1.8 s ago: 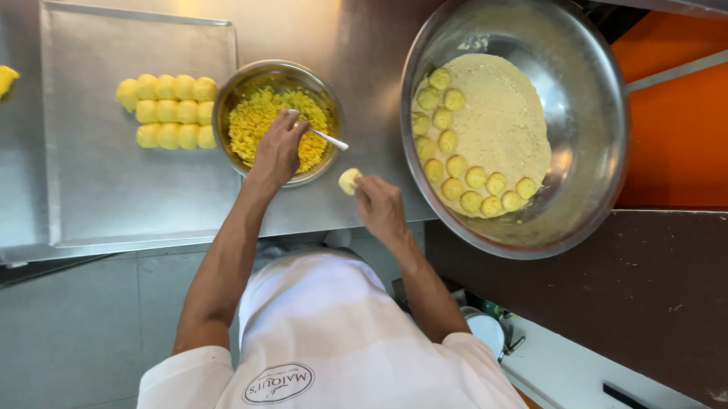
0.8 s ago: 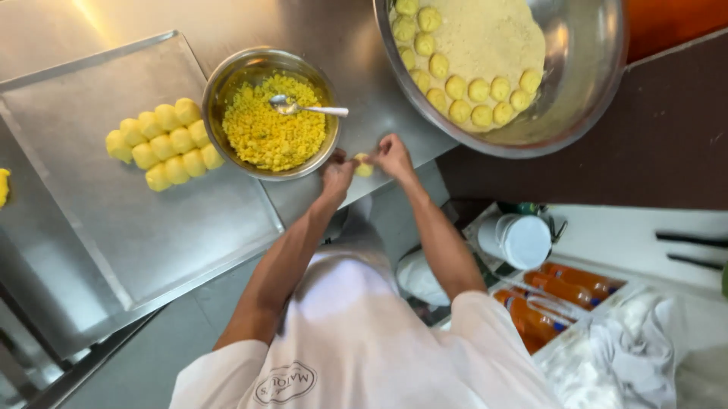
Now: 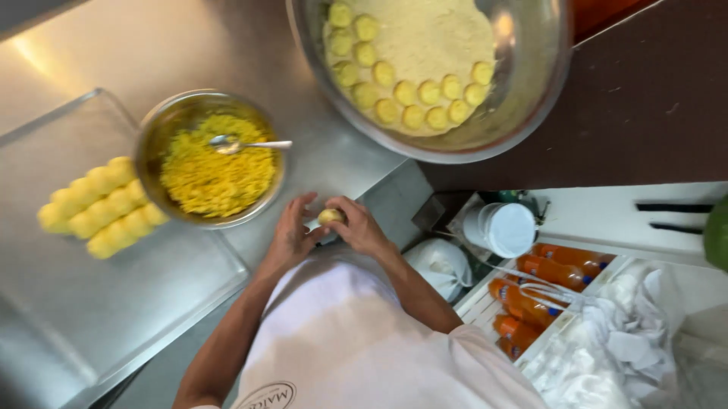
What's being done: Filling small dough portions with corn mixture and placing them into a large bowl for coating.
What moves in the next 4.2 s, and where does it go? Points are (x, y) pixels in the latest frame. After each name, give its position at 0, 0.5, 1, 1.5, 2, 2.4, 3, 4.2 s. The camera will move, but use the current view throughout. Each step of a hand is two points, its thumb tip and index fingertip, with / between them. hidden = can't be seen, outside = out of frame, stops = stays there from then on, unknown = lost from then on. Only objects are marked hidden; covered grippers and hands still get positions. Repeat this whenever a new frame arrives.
yellow dough ball: (330, 217) (446, 75) (383, 40) stops
yellow dough ball: (51, 217) (51, 217) (51, 217) (51, 217) (12, 240) (168, 239) (213, 241) (179, 255)
metal spoon: (250, 144) (250, 144) (250, 144) (250, 144) (250, 144) (250, 144) (250, 144) (248, 179)
left hand: (326, 230)/(314, 196) (431, 118)/(421, 76) (258, 260)/(236, 262) (69, 298)/(58, 290) (36, 230)/(25, 223) (176, 236)/(140, 228) (228, 238)/(218, 223) (183, 251)/(183, 242)
right hand: (326, 223)/(326, 205) (445, 80)/(446, 65) (376, 36)/(379, 28) (390, 19)/(396, 21) (319, 112)/(322, 112) (182, 236)/(169, 218) (229, 217)/(223, 213) (262, 172)/(258, 174)

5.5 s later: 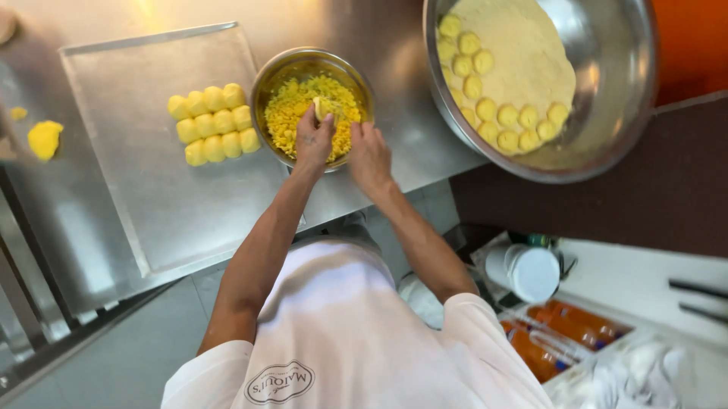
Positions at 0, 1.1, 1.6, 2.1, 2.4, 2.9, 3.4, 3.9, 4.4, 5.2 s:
yellow dough ball: (320, 109) (303, 109) (301, 123) (315, 108) (301, 91) (290, 105) (298, 91) (261, 105) (276, 123) (292, 103)
left hand: (332, 113)/(315, 104) (303, 118)/(299, 100) (307, 134)/(295, 109) (311, 113)/(314, 88) (297, 99)/(295, 75) (288, 115)/(265, 74) (293, 102)/(300, 78) (259, 123)/(252, 89) (273, 137)/(271, 108) (299, 106)/(295, 88)
right hand: (357, 146)/(353, 131) (312, 115)/(306, 102) (316, 125)/(312, 114) (336, 103)/(326, 100) (310, 101)/(309, 89) (298, 101)/(304, 98) (304, 104)/(307, 86) (309, 135)/(294, 117) (306, 111)/(296, 104) (308, 102)/(294, 97)

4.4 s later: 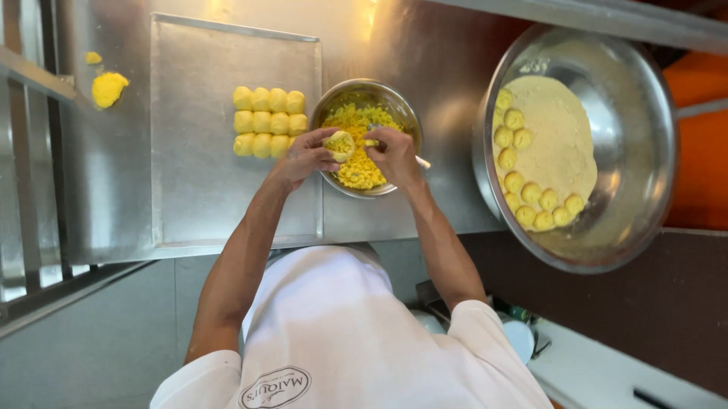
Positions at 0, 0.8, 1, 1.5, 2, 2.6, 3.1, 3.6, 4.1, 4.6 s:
yellow dough ball: (339, 145) (362, 135) (373, 136) (366, 128) (355, 119) (345, 115) (365, 124) (369, 135) stops
left hand: (330, 157)/(337, 130) (367, 138)/(365, 119) (375, 136)/(378, 120) (364, 129)/(367, 109) (353, 121)/(354, 100) (341, 118)/(340, 98) (364, 125)/(365, 106) (368, 136)/(373, 117) (364, 146)/(374, 120) (359, 136)/(372, 122)
right hand: (368, 143)/(362, 134) (374, 137)/(364, 128) (381, 137)/(375, 128) (389, 122)/(390, 116) (358, 137)/(363, 133) (343, 154)/(337, 148) (374, 122)/(377, 115) (371, 137)/(376, 135) (373, 143)/(381, 133) (372, 141)/(381, 130)

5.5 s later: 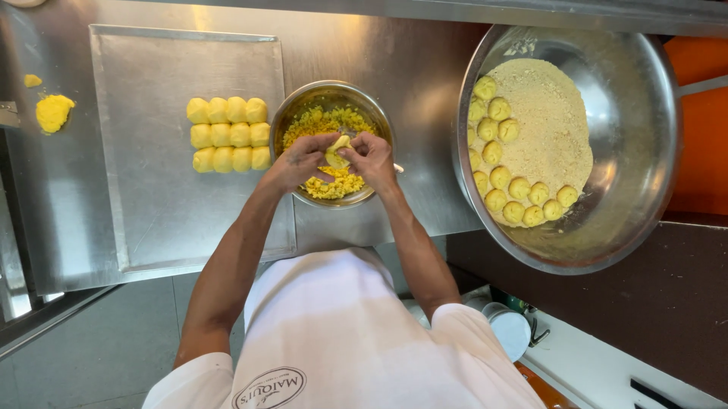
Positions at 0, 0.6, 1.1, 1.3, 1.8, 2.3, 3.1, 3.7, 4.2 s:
yellow dough ball: (338, 151) (330, 150) (302, 172) (316, 187) (409, 214) (402, 209) (406, 218) (406, 218) (412, 229)
left hand: (326, 156)/(341, 135) (330, 155)/(335, 136) (294, 184)/(299, 151) (310, 196)/(312, 171) (404, 207)/(406, 204) (402, 220)/(398, 205) (392, 217)/(405, 208) (405, 221)/(408, 205) (405, 225)/(409, 223)
right hand: (340, 152)/(347, 146) (333, 156)/(339, 151) (317, 173)/(315, 165) (319, 207)/(332, 166) (408, 229)/(408, 213) (400, 215)/(403, 211) (428, 223)/(428, 214) (410, 217)/(406, 213) (416, 227)/(416, 227)

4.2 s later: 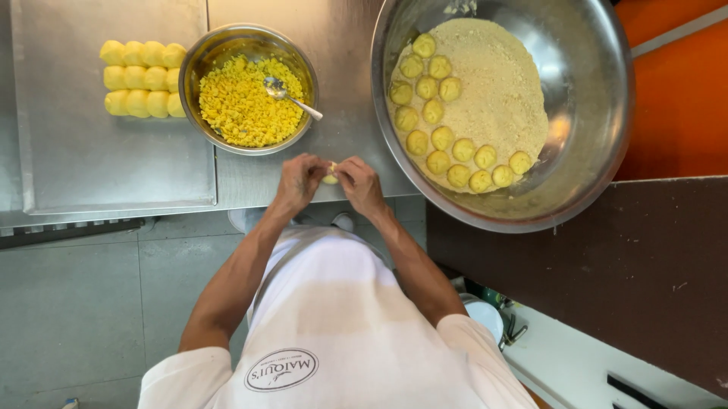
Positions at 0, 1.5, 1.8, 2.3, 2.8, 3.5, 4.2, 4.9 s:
yellow dough ball: (331, 173) (336, 179) (326, 178) (317, 175) (304, 194) (440, 129) (517, 125) (455, 107)
left hand: (327, 170)/(330, 167) (329, 180)/(333, 183) (302, 201)/(324, 182) (164, 205)/(176, 198) (256, 205)/(264, 186) (436, 130)/(428, 118) (441, 144)/(447, 110) (217, 153)/(191, 134)
right hand: (336, 172)/(335, 171) (345, 184)/(342, 182) (342, 169)/(338, 173) (319, 134)/(329, 126) (305, 200)/(312, 186) (427, 147)/(445, 119) (504, 139)/(522, 116) (462, 117)/(460, 108)

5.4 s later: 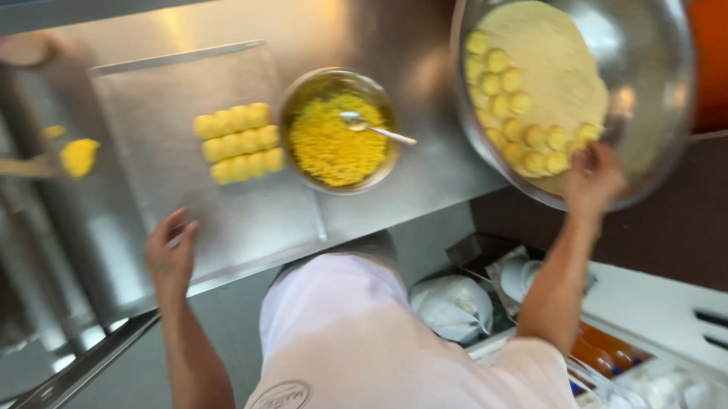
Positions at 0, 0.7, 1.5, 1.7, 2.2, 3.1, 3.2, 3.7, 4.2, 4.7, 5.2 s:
yellow dough ball: (206, 126) (231, 141) (297, 187) (332, 178) (356, 178) (320, 235) (319, 241) (309, 232) (305, 187) (331, 129) (323, 138)
metal spoon: (378, 130) (378, 130) (378, 130) (378, 130) (378, 130) (346, 91) (345, 98) (349, 129) (354, 130) (363, 129) (339, 144)
left hand: (193, 225)/(184, 212) (228, 150)/(224, 139) (300, 193)/(291, 162) (334, 178)/(328, 156) (347, 167)/(356, 166) (314, 234)/(305, 217) (313, 240)/(311, 227) (311, 234)/(297, 213) (311, 187)/(302, 176) (335, 136)/(323, 126) (323, 144)/(315, 129)
right hand: (581, 150)/(589, 144) (456, 137)/(458, 126) (305, 204)/(306, 169) (339, 180)/(339, 171) (359, 164)/(359, 167) (356, 92)/(350, 95) (355, 97)/(349, 101) (366, 126)/(361, 127) (370, 124)/(366, 128) (382, 139)/(375, 137) (358, 181)/(349, 160)

